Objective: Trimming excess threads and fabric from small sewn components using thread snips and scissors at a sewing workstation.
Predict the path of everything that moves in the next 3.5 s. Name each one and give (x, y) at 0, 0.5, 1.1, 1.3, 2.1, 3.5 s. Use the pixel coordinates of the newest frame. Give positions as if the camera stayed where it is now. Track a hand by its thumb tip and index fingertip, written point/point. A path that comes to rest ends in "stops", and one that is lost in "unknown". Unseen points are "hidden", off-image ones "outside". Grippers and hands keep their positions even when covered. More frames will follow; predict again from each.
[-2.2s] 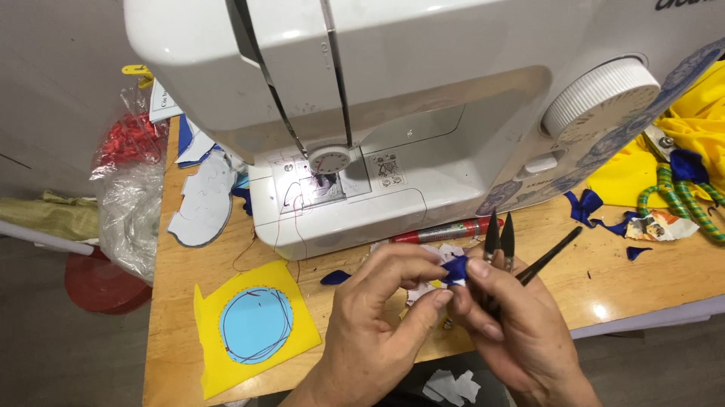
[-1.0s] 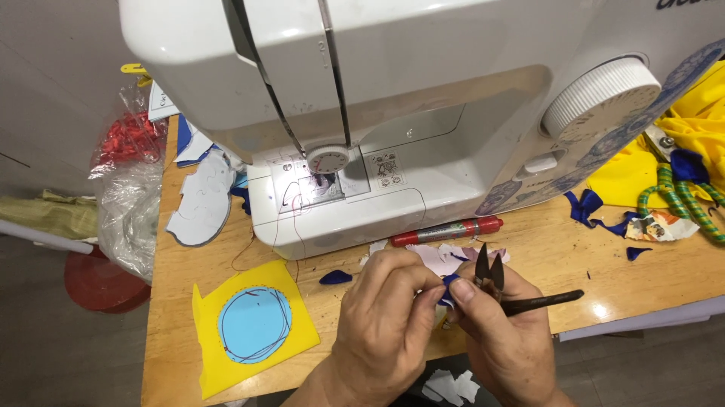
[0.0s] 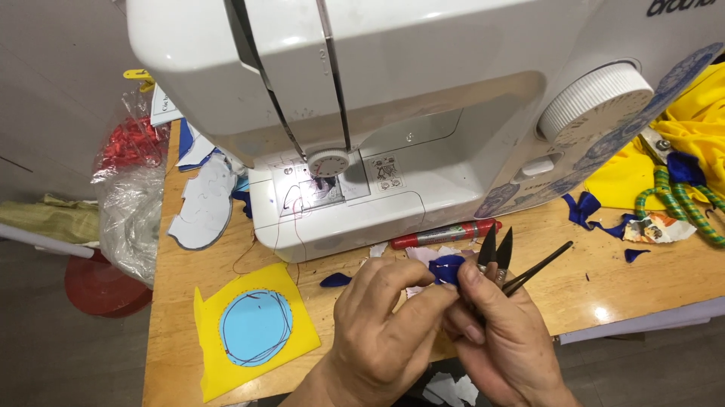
small round blue fabric piece: (446, 269) (446, 276) (437, 282) (442, 287) (456, 303) (438, 291)
metal thread snips: (493, 265) (497, 261) (485, 271) (492, 271) (513, 281) (469, 264)
black tweezers: (528, 275) (531, 271) (527, 285) (537, 283) (561, 297) (467, 260)
left hand: (435, 296)/(446, 286) (439, 292)/(430, 260) (427, 278)/(424, 279) (434, 285)/(430, 285) (446, 300)/(438, 263) (425, 303)/(433, 304)
right hand: (467, 269)/(468, 273) (470, 264)/(464, 285) (455, 292)/(454, 278) (487, 286)/(453, 281) (483, 306)/(470, 289) (469, 278)/(469, 242)

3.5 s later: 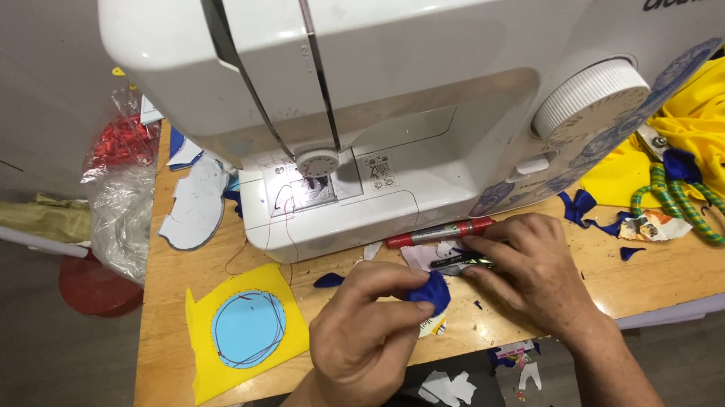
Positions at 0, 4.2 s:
small round blue fabric piece: (432, 293) (420, 266)
metal thread snips: (464, 263) (454, 309)
black tweezers: (462, 259) (460, 292)
large scissors with green and yellow handles: (664, 184) (469, 314)
left hand: (418, 305)/(426, 307) (413, 260)/(414, 264)
right hand: (464, 277)/(464, 241) (475, 344)/(472, 344)

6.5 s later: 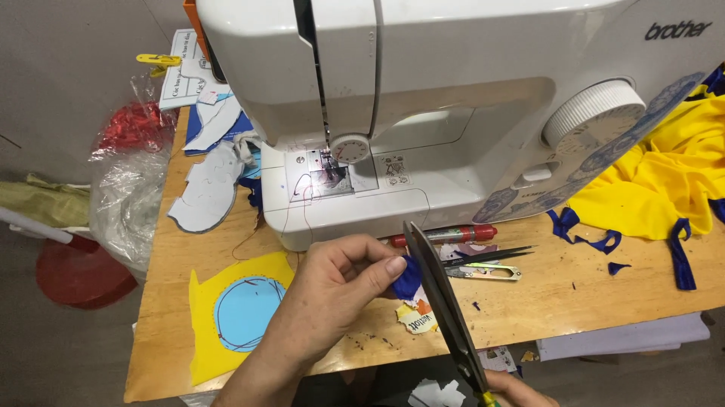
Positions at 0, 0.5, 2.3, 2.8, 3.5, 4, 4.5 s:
small round blue fabric piece: (406, 277) (405, 274) (489, 284) (484, 274) (477, 269) (471, 275) (467, 276)
large scissors with green and yellow handles: (455, 328) (490, 334) (517, 352) (501, 345) (481, 336) stops
left hand: (401, 258)/(408, 268) (413, 279)/(418, 258) (489, 287)/(481, 288) (478, 275)/(478, 283) (471, 268)/(472, 277) (464, 272)/(465, 275) (463, 274)/(464, 278)
right hand: (484, 383)/(466, 371) (488, 372)/(477, 370) outside/(494, 358) unknown

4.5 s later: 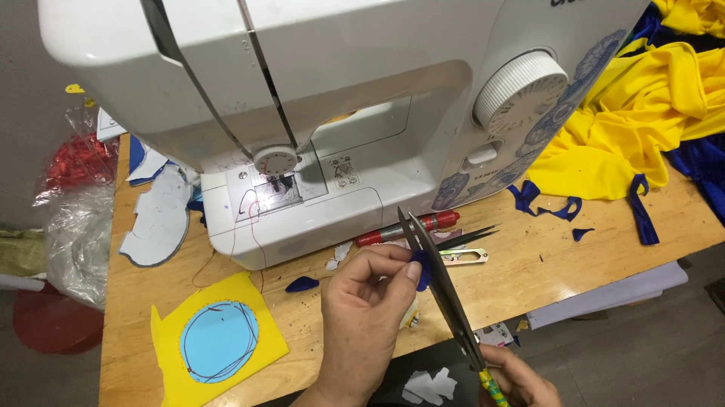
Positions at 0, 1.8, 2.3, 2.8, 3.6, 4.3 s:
small round blue fabric piece: (420, 270) (424, 297) (413, 307) (416, 310) (435, 295) (436, 293)
large scissors with green and yellow handles: (461, 326) hidden hidden (479, 354) (622, 177) (564, 168)
left hand: (416, 269)/(417, 273) (424, 288)/(419, 295) (417, 300)/(406, 304) (417, 303)/(409, 306) (429, 289)/(414, 282) (433, 289)/(413, 274)

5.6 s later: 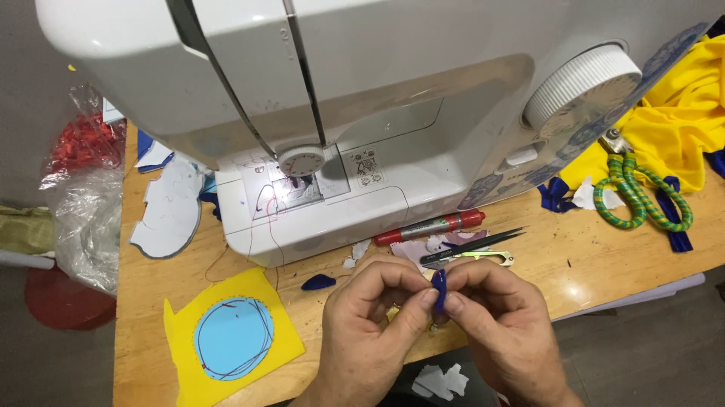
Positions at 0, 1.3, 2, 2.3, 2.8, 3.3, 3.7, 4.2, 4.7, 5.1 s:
small round blue fabric piece: (438, 291) (448, 286) (433, 281) (436, 282) (443, 290) (439, 286) (446, 288) (443, 297) (440, 297) (422, 305)
left hand: (436, 296)/(426, 289) (438, 298)/(433, 292) (424, 292)/(419, 293) (426, 294)/(426, 296) (434, 302)/(429, 301) (433, 304)/(427, 299) (434, 297)/(432, 292) (429, 305)/(430, 309) (434, 305)/(435, 264) (428, 312)/(418, 302)
right hand: (450, 298)/(448, 288) (452, 299)/(447, 296) (451, 293)/(452, 290) (444, 302)/(450, 295) (448, 301)/(460, 287) (448, 292)/(452, 288) (454, 298)/(461, 289) (447, 304)/(458, 298) (448, 306)/(458, 300) (433, 309)/(453, 301)

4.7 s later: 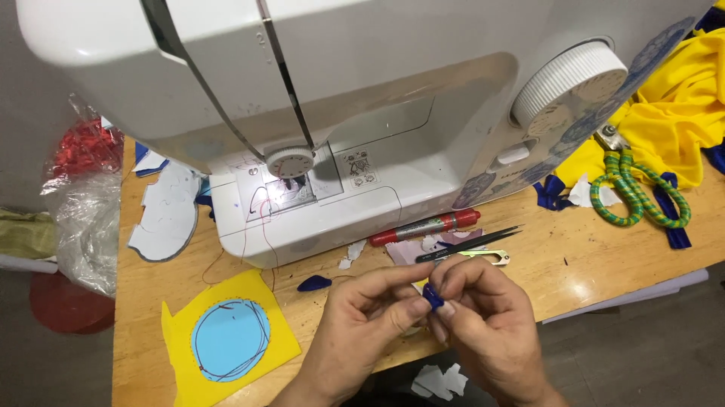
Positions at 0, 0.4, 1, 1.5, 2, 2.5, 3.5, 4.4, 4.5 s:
small round blue fabric piece: (433, 297) (415, 306) (390, 293) (389, 293) (391, 290) (382, 286) (383, 295) (381, 279) (380, 280)
left hand: (427, 306)/(428, 264) (422, 313)/(412, 303) (396, 297)/(394, 291) (394, 295)/(392, 290) (393, 292)/(393, 287) (386, 289)/(387, 282) (387, 296)/(388, 290) (385, 281)/(386, 280) (385, 281)/(385, 280)
right hand: (441, 306)/(450, 300) (427, 310)/(446, 301) (481, 252)/(478, 240) (470, 256)/(469, 248) (531, 171)/(513, 149) (565, 148)/(542, 123) (567, 127)/(569, 110) (469, 253)/(468, 240) (469, 250)/(468, 241)

